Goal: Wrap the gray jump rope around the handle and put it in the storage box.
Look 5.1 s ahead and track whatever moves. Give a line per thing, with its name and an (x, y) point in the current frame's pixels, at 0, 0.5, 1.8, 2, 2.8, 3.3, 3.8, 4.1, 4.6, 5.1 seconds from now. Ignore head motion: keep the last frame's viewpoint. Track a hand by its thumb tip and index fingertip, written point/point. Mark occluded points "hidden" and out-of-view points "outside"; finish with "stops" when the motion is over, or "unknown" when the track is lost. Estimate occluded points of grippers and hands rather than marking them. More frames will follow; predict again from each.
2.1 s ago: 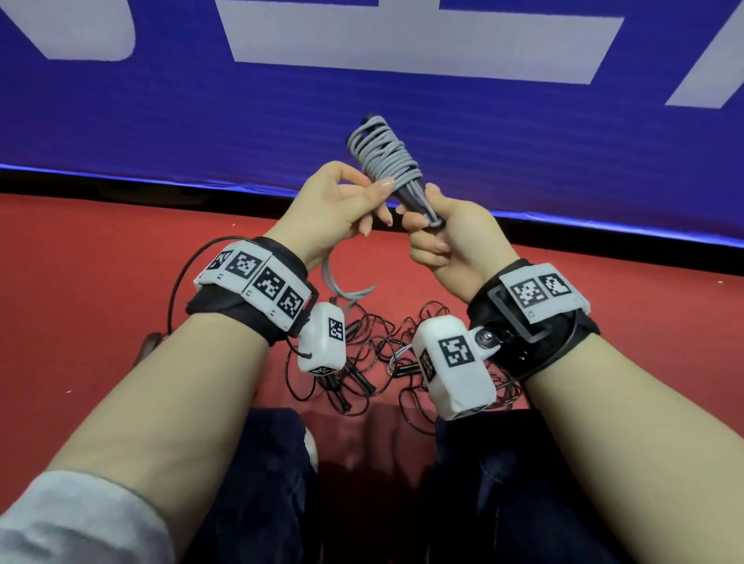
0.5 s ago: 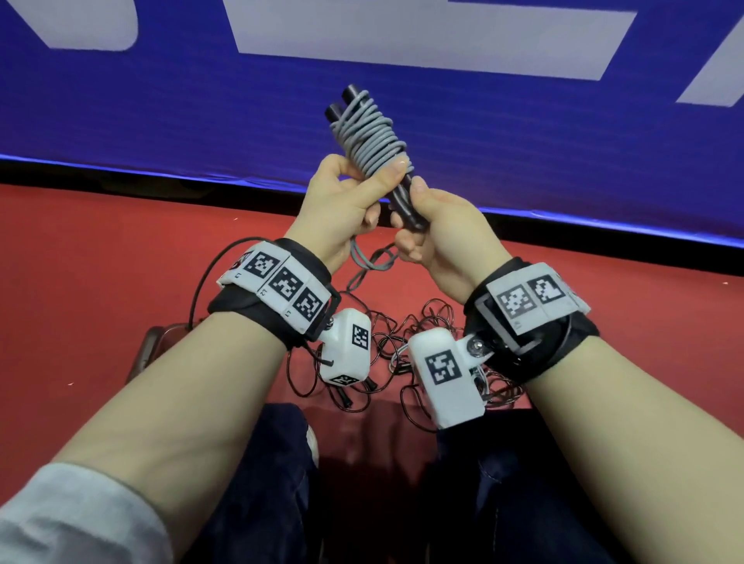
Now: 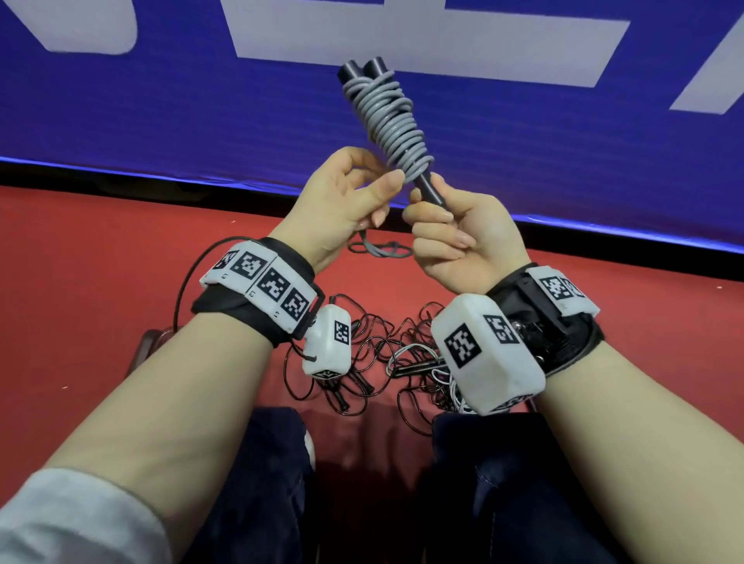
gray jump rope with black handles: (393, 128) (389, 135) (371, 147) (371, 147) (393, 128) (391, 128) (382, 122) (373, 115) (381, 175) (386, 230)
left hand: (404, 167)/(383, 166) (404, 156)/(417, 182) (406, 170)/(366, 204) (397, 177)/(377, 201) (412, 166)/(406, 211) (403, 158)/(389, 186) (401, 160)/(419, 167) (394, 156)/(402, 156) (404, 207)/(387, 219) (387, 208)/(376, 225)
right hand: (428, 182)/(419, 196) (393, 206)/(406, 218) (382, 213)/(386, 204) (397, 197)/(396, 193) (437, 163)/(421, 190) (443, 160)/(418, 180) (413, 179)/(412, 192) (408, 180)/(427, 206) (426, 221)/(418, 169) (375, 244)/(370, 214)

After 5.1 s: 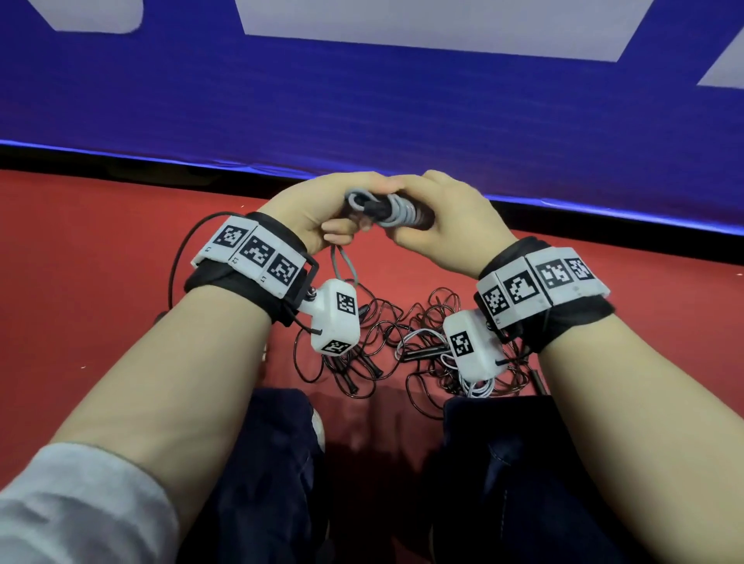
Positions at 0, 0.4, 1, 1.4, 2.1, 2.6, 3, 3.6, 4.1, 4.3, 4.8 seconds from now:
gray jump rope with black handles: (399, 210) (399, 208) (425, 197) (420, 246) (403, 240) (437, 184) (434, 178) (407, 197) (407, 205) (401, 201) (396, 189)
left hand: (400, 187)/(388, 204) (382, 171)/(392, 184) (398, 207)/(406, 212) (411, 238)/(405, 229) (400, 195)/(391, 211) (381, 168)/(397, 187) (425, 153)/(454, 152) (403, 134)/(429, 138) (413, 137)/(430, 151) (393, 138)/(409, 150) (386, 132)/(399, 135)
right hand: (387, 225)/(382, 194) (389, 228)/(396, 198) (420, 209)/(427, 191) (417, 256)/(405, 233) (369, 251)/(396, 263) (416, 184)/(414, 161) (413, 174)/(434, 126) (429, 133)/(417, 129) (436, 137)/(427, 139) (422, 133)/(409, 115) (417, 134)/(425, 138)

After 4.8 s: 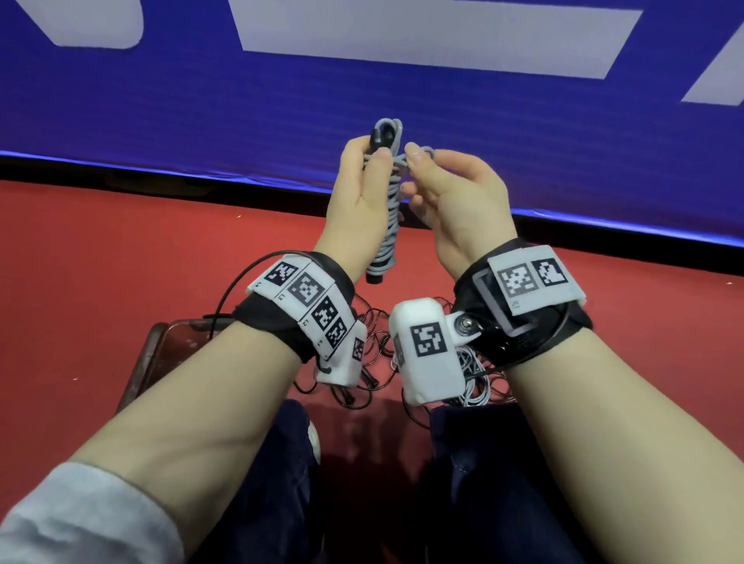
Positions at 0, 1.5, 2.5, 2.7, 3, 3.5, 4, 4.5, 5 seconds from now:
gray jump rope with black handles: (389, 203) (423, 217) (433, 210) (430, 212) (428, 213) (430, 213) (427, 223) (422, 220) (436, 214)
left hand: (379, 149)/(392, 152) (418, 173)/(408, 160) (386, 137)/(406, 161) (382, 136)/(400, 160) (390, 143)/(383, 153) (392, 158)/(378, 171) (389, 175)/(366, 177) (384, 164)/(364, 170) (400, 161)/(402, 166)
right hand: (409, 151)/(418, 154) (425, 128)/(387, 180) (435, 136)/(399, 182) (432, 136)/(408, 178) (426, 137)/(404, 183) (425, 135)/(417, 175) (418, 147)/(405, 165) (409, 157)/(413, 163) (431, 150)/(428, 154)

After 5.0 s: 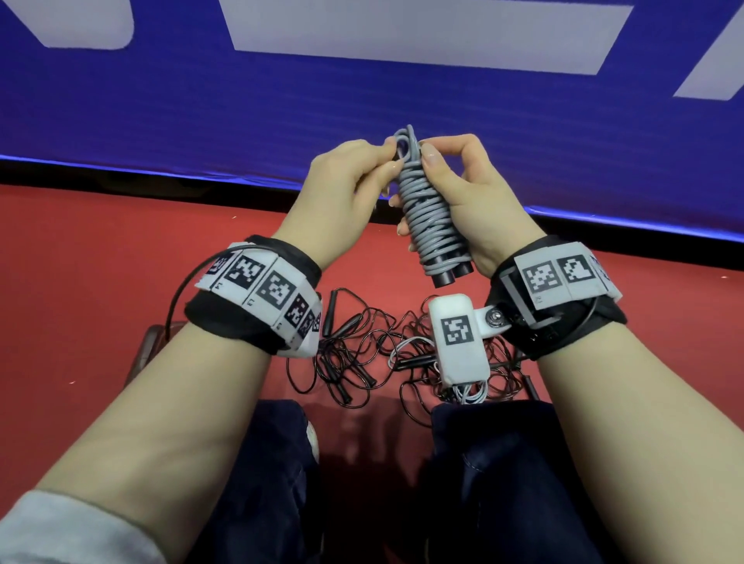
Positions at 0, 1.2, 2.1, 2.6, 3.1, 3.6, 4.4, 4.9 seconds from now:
gray jump rope with black handles: (429, 212) (417, 233) (418, 224) (414, 201) (428, 211) (402, 243) (257, 242) (154, 310)
left hand: (392, 159)/(394, 164) (374, 172)/(374, 174) (398, 171)/(417, 177) (393, 195)/(391, 220) (384, 205)/(392, 209) (354, 204)/(368, 201) (212, 243)/(221, 234) (94, 331)/(119, 317)
right hand: (422, 148)/(420, 152) (388, 186)/(389, 169) (387, 184)/(393, 172) (392, 206)/(415, 160) (399, 204)/(415, 178) (367, 242)/(382, 224) (268, 265)/(291, 234) (183, 331)/(181, 306)

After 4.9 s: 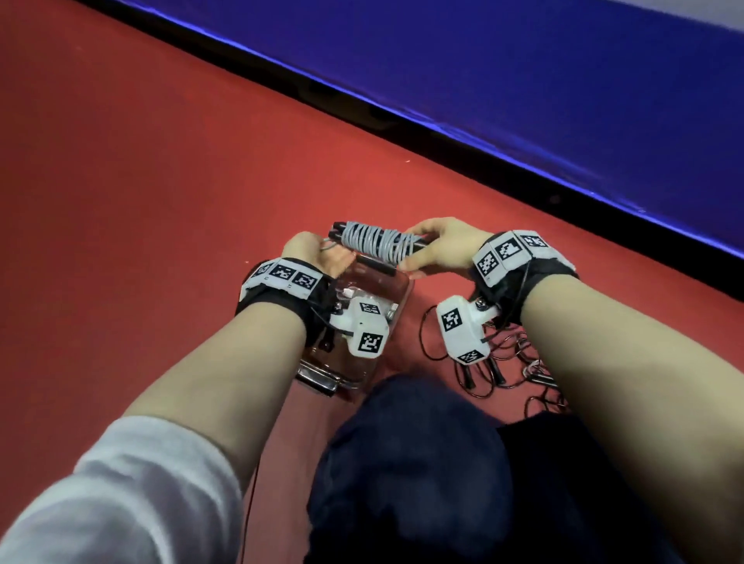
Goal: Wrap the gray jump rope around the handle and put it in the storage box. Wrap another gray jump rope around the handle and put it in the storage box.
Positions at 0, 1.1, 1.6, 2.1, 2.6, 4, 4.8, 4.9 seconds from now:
gray jump rope with black handles: (379, 242) (365, 296) (363, 302) (363, 298) hidden (360, 293) stops
gray jump rope with black handles: (586, 422) (586, 422) (586, 422) (586, 422) (586, 422) (553, 404) (554, 375) (560, 352)
left hand: (325, 240)/(344, 235) (361, 286)/(360, 297) (361, 292)/(353, 307) (360, 292)/(362, 302) (376, 267)/(385, 270) (550, 383)/(551, 373) (571, 350)/(571, 345) (585, 326)/(588, 326)
right hand: (401, 272)/(399, 246) (387, 305)/(378, 280) (382, 312)/(380, 298) (384, 301)/(379, 306) (442, 259)/(426, 264) (598, 383)/(587, 376) (587, 378)/(580, 366) (586, 354)/(591, 350)

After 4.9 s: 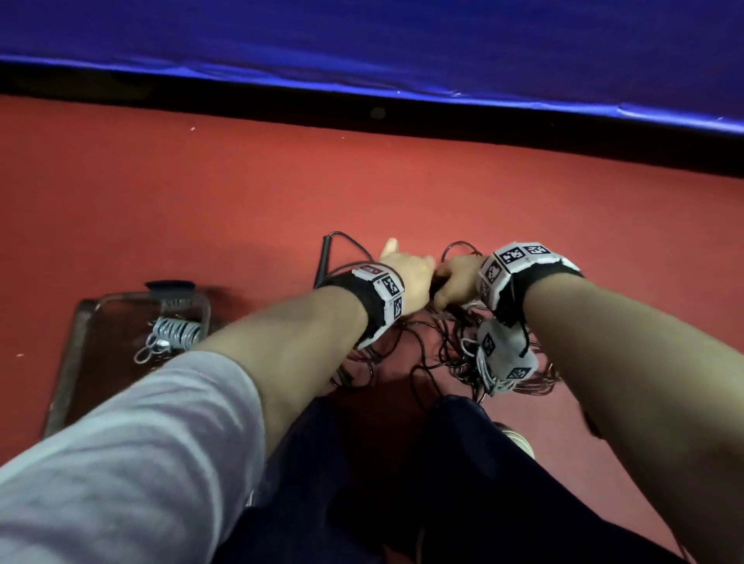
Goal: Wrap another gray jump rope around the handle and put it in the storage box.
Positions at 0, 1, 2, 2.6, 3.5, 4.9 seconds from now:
left hand: (418, 276)/(423, 273) (301, 71)/(320, 126) (410, 21)/(434, 98) (274, 35)/(279, 5) (569, 84)/(578, 138) (384, 217)/(361, 210)
right hand: (430, 308)/(438, 297) (398, 186)/(392, 196) (393, 166)/(416, 176) (454, 167)/(518, 181) outside/(565, 68) (493, 68)/(526, 123)

